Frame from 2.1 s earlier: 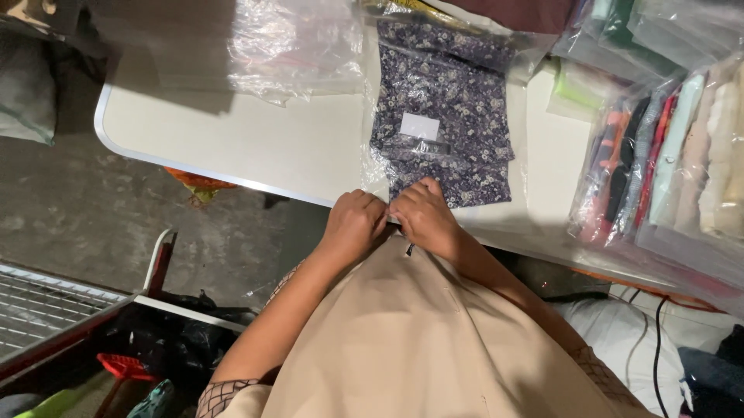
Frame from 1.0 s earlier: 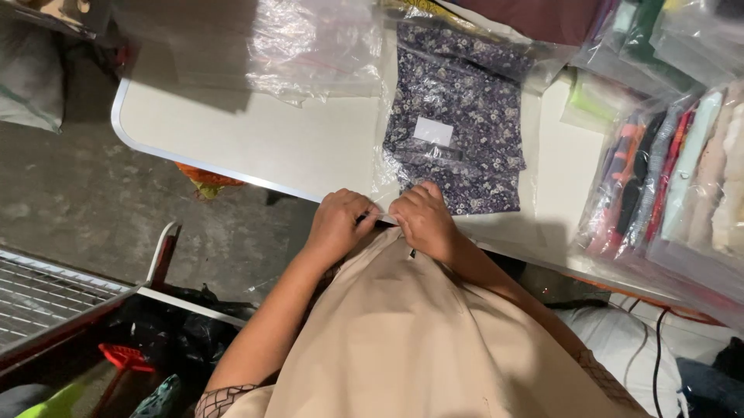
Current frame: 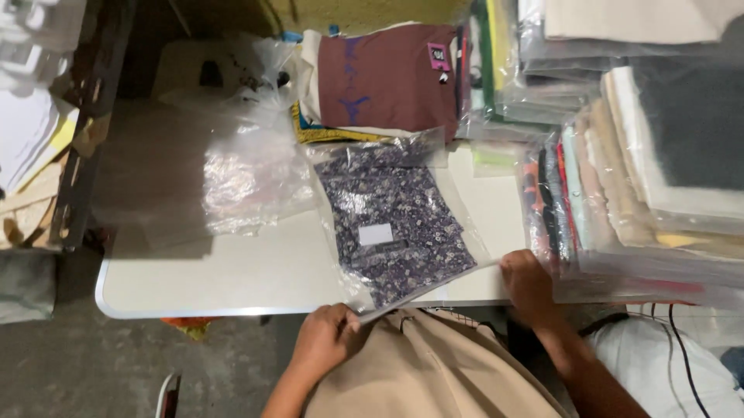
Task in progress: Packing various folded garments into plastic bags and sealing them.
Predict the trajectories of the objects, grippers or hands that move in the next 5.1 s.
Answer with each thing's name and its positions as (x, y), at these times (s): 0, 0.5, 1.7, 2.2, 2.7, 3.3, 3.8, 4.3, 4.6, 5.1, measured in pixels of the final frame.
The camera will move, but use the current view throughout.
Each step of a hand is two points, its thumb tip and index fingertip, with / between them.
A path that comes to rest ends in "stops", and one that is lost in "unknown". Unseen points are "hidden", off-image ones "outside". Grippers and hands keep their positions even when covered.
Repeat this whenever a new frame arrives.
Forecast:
bagged purple floral garment: (398, 228) (409, 249) (682, 168) (737, 153) (691, 137) (691, 137) (691, 137) hidden hidden hidden
folded maroon T-shirt with pink tag: (386, 81) (386, 81) (386, 81) (386, 81) (402, 95) (388, 101) (398, 233) (389, 251) (387, 243) (387, 243)
left hand: (355, 323)/(349, 322) (382, 232)/(378, 223) (609, 121)/(586, 143) (613, 153)/(584, 165) (351, 134)/(339, 128) (356, 108)/(356, 110) (333, 271)/(333, 245) (320, 283)/(309, 270) (274, 216)/(257, 190) (273, 199)/(257, 181)
right hand: (501, 261)/(506, 262) (476, 300)/(475, 283) outside unknown

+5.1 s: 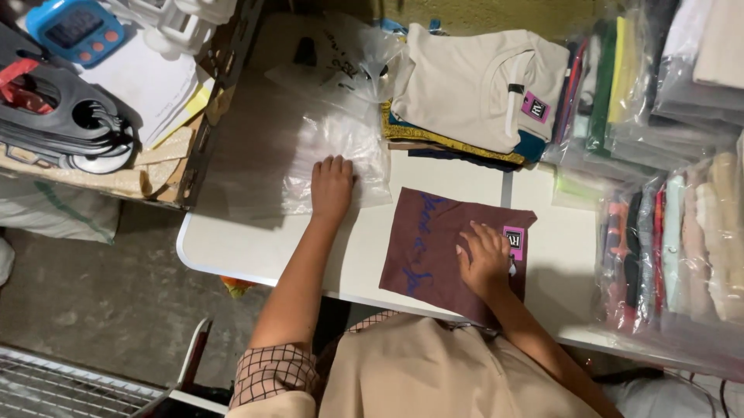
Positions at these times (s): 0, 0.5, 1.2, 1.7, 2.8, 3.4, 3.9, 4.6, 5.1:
clear plastic zip bag: (291, 151) (301, 154) (316, 153) (334, 143) (415, 217) (356, 182) stops
left hand: (356, 181)/(346, 160) (363, 205)/(362, 180) (384, 185)/(385, 170) (364, 209)/(368, 194) (304, 193)/(312, 175) (414, 241)/(405, 218) (409, 236)/(408, 228) (405, 234)/(404, 231) (410, 241)/(410, 232)
right hand: (459, 248)/(464, 233) (460, 247)/(464, 232) (437, 234)/(447, 220) (432, 152)/(421, 153) (505, 263)/(500, 264) (412, 218)/(412, 225) (413, 226)/(412, 233) (413, 226)/(413, 232) (418, 224)/(416, 232)

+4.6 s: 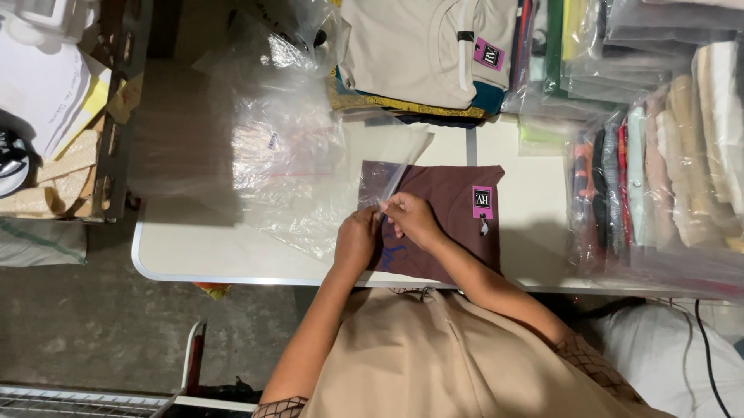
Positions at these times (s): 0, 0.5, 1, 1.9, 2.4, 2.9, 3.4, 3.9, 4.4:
folded maroon T-shirt with pink tag: (436, 221) (436, 221) (436, 221) (445, 215) (457, 224) (418, 229) (404, 225) (405, 218) (394, 216)
clear plastic zip bag: (316, 174) (316, 173) (324, 164) (316, 151) (328, 172) (316, 164) (317, 152) (316, 161) (324, 167)
left hand: (377, 215)/(375, 212) (383, 221)/(381, 211) (339, 199)/(335, 199) (324, 194)/(319, 189) (386, 229)/(385, 221) (378, 216)/(375, 210) (351, 247)/(330, 228) (358, 260)/(360, 242) (349, 264)/(347, 244)
right hand: (384, 205)/(386, 211) (390, 202)/(389, 209) (406, 218)/(405, 220) (389, 216)/(397, 191) (442, 239)/(439, 204) (364, 229)/(352, 213) (360, 203)/(350, 185) (360, 181)/(356, 170) (381, 154)/(392, 123)

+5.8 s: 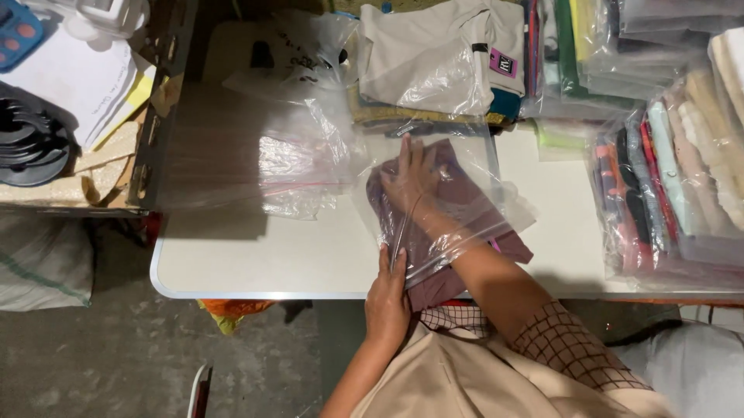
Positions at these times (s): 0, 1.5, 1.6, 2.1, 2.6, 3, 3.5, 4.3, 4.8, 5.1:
folded maroon T-shirt with pink tag: (442, 221) (432, 229) (431, 235) (428, 215) (425, 213) (431, 215) (444, 215) (446, 228) (448, 222) (451, 187)
clear plastic zip bag: (432, 200) (438, 223) (442, 229) (436, 225) (430, 227) (436, 226) (446, 229) (448, 236) (448, 234) (449, 203)
left hand: (394, 289)/(399, 250) (391, 336)/(389, 288) (387, 340)/(386, 294) (382, 345)/(386, 299) (385, 348)/(386, 303) (382, 351)/(386, 303) (394, 325)/(384, 289) (411, 168)/(393, 142) (412, 161)/(401, 147) (428, 168)/(413, 131)
right hand: (381, 179)/(408, 137) (420, 206)/(448, 176) (429, 226)/(459, 196) (438, 203)/(452, 175) (446, 191)/(468, 151) (431, 188)/(475, 153) (485, 370)/(462, 344) (478, 161)/(507, 143) (507, 165)/(514, 158) (511, 152)/(536, 138)

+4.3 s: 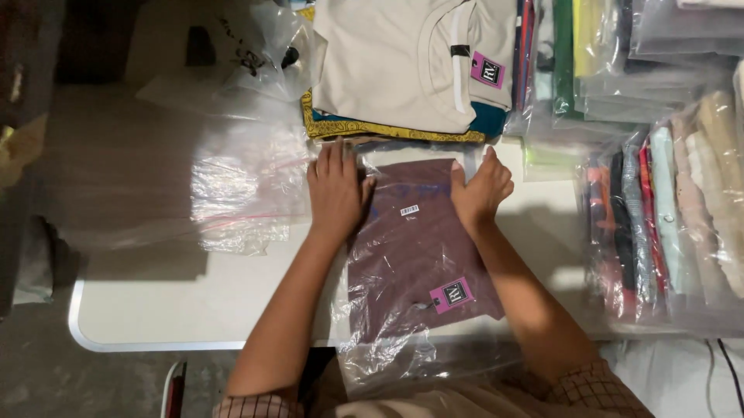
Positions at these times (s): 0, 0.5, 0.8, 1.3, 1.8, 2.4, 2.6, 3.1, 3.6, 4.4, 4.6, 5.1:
folded maroon T-shirt with pink tag: (418, 247) (419, 245) (421, 207) (406, 219) (406, 219) (398, 226) (396, 227) (393, 229) (390, 226) (388, 227) (394, 230) (394, 229)
clear plastic zip bag: (421, 255) (419, 260) (419, 226) (410, 235) (405, 241) (399, 244) (397, 245) (393, 245) (390, 240) (389, 241) (394, 244) (395, 243)
left hand: (376, 182)/(353, 153) (376, 176)/(361, 163) (394, 187)/(373, 146) (382, 308)/(361, 268) (350, 320)/(316, 297) (325, 311)/(311, 291) (321, 310)/(307, 288) (460, 339)/(455, 326) (475, 321)/(465, 314) (469, 324)/(464, 315) (458, 326)/(451, 319) (459, 326)/(454, 326)
right hand: (453, 166)/(486, 145) (485, 177)/(492, 171) (488, 164)/(517, 151) (454, 300)/(451, 282) (484, 302)/(489, 290) (474, 338)/(483, 326) (486, 334)/(488, 332) (484, 323)/(485, 316) (484, 317)/(485, 313) (486, 316)/(487, 313) (485, 324)/(491, 313) (480, 327)/(472, 325)

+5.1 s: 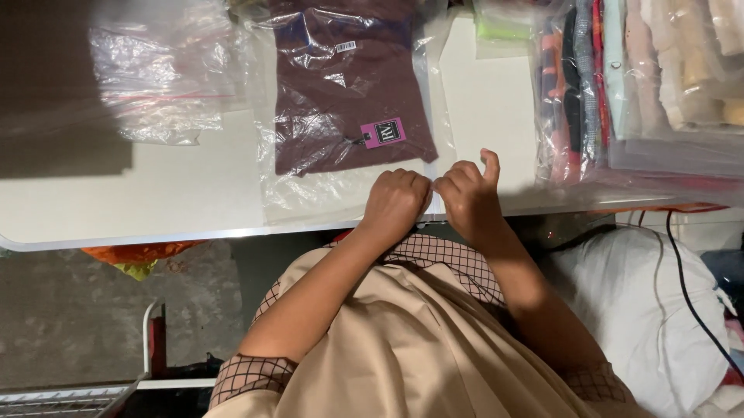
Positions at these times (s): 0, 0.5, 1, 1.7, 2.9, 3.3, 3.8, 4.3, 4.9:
folded maroon T-shirt with pink tag: (350, 91) (357, 89) (356, 89) (361, 90) stops
clear plastic zip bag: (352, 107) (359, 105) (360, 105) (366, 106) (370, 103) stops
left hand: (426, 190)/(421, 191) (417, 193)/(413, 189) (418, 192)/(415, 192) (412, 194)/(408, 194) (385, 202)/(385, 195) (387, 204)/(385, 201) (375, 207)/(372, 203) (379, 207)/(375, 206) (368, 211)/(364, 208)
right hand: (446, 188)/(438, 187) (442, 183)/(442, 182) (441, 187)/(431, 184) (431, 190)/(424, 188) (416, 190)/(414, 191) (400, 196)/(397, 198) (404, 195)/(400, 196) (401, 199)/(389, 198) (392, 206)/(378, 205)

